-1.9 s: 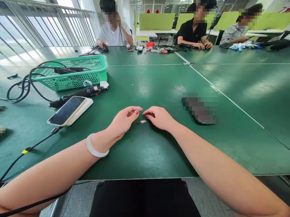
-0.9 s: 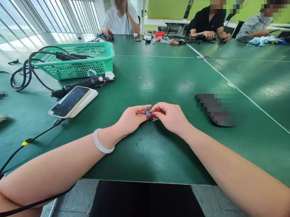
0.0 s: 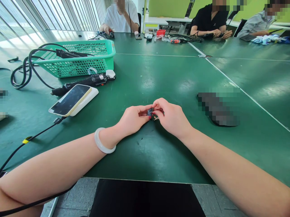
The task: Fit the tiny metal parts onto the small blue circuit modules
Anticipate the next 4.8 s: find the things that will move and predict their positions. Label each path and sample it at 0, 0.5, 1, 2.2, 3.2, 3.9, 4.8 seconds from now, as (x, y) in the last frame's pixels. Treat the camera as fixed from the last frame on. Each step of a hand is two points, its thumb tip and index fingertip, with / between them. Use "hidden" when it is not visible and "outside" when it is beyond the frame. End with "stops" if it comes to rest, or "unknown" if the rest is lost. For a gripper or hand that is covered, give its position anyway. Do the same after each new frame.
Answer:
small blue circuit module: (150, 112) (151, 110) (146, 108) (149, 110) (148, 108) (147, 109) (149, 112)
tiny dark metal part: hidden hidden (152, 119) (152, 113) (152, 108) hidden hidden
left hand: (152, 116)/(156, 107) (153, 115)/(154, 106) (147, 108)/(147, 105) (153, 110)/(152, 109) (152, 110)/(149, 106) (148, 112)/(150, 106) (149, 115)/(152, 109)
right hand: (157, 110)/(153, 110) (155, 110)/(155, 106) (154, 117)/(153, 118) (150, 111)/(152, 112) (152, 109)/(153, 107) (158, 113)/(156, 119) (156, 108)/(154, 113)

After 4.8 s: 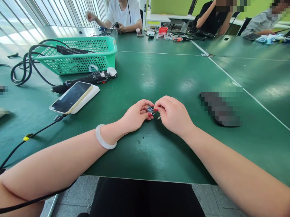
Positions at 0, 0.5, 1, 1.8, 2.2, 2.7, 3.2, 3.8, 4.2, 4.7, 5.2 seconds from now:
small blue circuit module: (150, 110) (149, 109) (149, 107) (150, 108) (150, 108) (141, 100) (145, 103) (150, 107) stops
left hand: (151, 114)/(154, 108) (153, 114)/(153, 107) (152, 111)/(154, 104) (152, 111)/(156, 105) (151, 111)/(155, 105) (143, 102)/(145, 95) (149, 107)/(149, 99) (153, 111)/(153, 104) (153, 111)/(154, 103) (154, 110)/(153, 105) (153, 110)/(152, 105)
right hand: (158, 107)/(156, 112) (155, 108)/(152, 114) (162, 106)/(157, 105) (158, 109)/(150, 107) (159, 106)/(154, 105) (148, 112)/(144, 109) (155, 108)/(152, 111) (159, 105)/(154, 106) (160, 106)/(151, 110) (161, 106)/(151, 109) (157, 106)/(151, 108)

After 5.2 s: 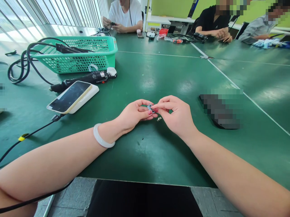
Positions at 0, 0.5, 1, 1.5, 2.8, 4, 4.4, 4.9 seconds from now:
left hand: (153, 111)/(152, 106) (157, 111)/(150, 107) (158, 113)/(152, 109) (155, 117)/(153, 111) (152, 112)/(153, 104) (152, 113)/(152, 107) (153, 117)/(151, 109) (155, 120)/(153, 114)
right hand: (157, 107)/(151, 109) (155, 107)/(154, 110) (158, 108)/(155, 111) (163, 109)/(159, 115) (159, 116)/(157, 119) (159, 111)/(155, 115) (160, 115)/(158, 119) (154, 113)/(151, 117)

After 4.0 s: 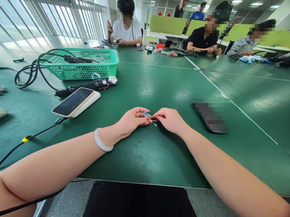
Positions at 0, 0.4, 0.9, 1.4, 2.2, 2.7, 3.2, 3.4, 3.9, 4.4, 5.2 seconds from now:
tiny silver metal bracket: (155, 125) (155, 125) (155, 125) (155, 125) (155, 125) (153, 120) (153, 122) (153, 121) (153, 122) (151, 125) (150, 117)
left hand: (149, 118)/(150, 113) (150, 122)/(149, 114) (152, 125)/(150, 119) (149, 115)/(147, 111) (148, 116)/(146, 111) (150, 117)/(147, 112) (150, 118)/(147, 113) (150, 118)/(147, 113) (151, 117)/(147, 114) (151, 118)/(146, 114) (153, 121)/(150, 116)
right hand: (156, 116)/(152, 120) (157, 120)/(155, 123) (151, 118)/(148, 121) (157, 117)/(155, 117) (156, 116)/(151, 118) (155, 118)/(154, 119) (156, 120)/(152, 122) (156, 121)/(154, 123) (157, 119)/(154, 124) (157, 122)/(155, 126) (157, 115)/(153, 119)

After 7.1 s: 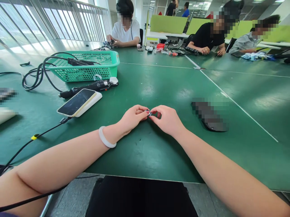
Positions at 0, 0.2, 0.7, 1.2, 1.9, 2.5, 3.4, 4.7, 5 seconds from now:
small blue circuit module: (149, 113) (144, 113) (122, 112) (87, 119) (84, 118) (111, 115) (146, 112) (149, 113) (148, 113)
left hand: (150, 112)/(149, 111) (149, 113)/(149, 110) (127, 114)/(128, 110) (91, 119)/(92, 117) (90, 118)/(90, 115) (143, 111)/(143, 111) (149, 116)/(151, 108) stops
right hand: (150, 116)/(150, 115) (148, 117)/(148, 116) (155, 112)/(153, 109) (158, 110)/(155, 109) (157, 111)/(154, 110) (155, 113)/(153, 112) (158, 114)/(154, 114) (152, 113)/(152, 113) (154, 113)/(151, 113)

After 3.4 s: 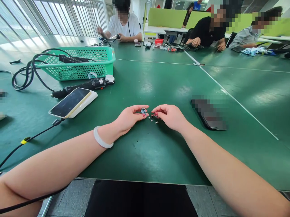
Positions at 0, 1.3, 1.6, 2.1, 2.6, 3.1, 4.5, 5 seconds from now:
small blue circuit module: (144, 112) (146, 113) (146, 113) (146, 113) (147, 112) (147, 113) (152, 111) (151, 113)
left hand: (147, 116)/(149, 107) (150, 118)/(151, 107) (149, 116)/(150, 107) (149, 116)/(152, 107) (149, 117)/(151, 106) (148, 117)/(152, 107) (114, 92)/(108, 95) (135, 105)/(127, 107)
right hand: (157, 113)/(152, 114) (150, 113)/(149, 113) (152, 112)/(148, 112) (153, 111)/(148, 113) (152, 112)/(149, 114) (153, 112)/(149, 114) (156, 110)/(155, 112) (154, 112)/(153, 114)

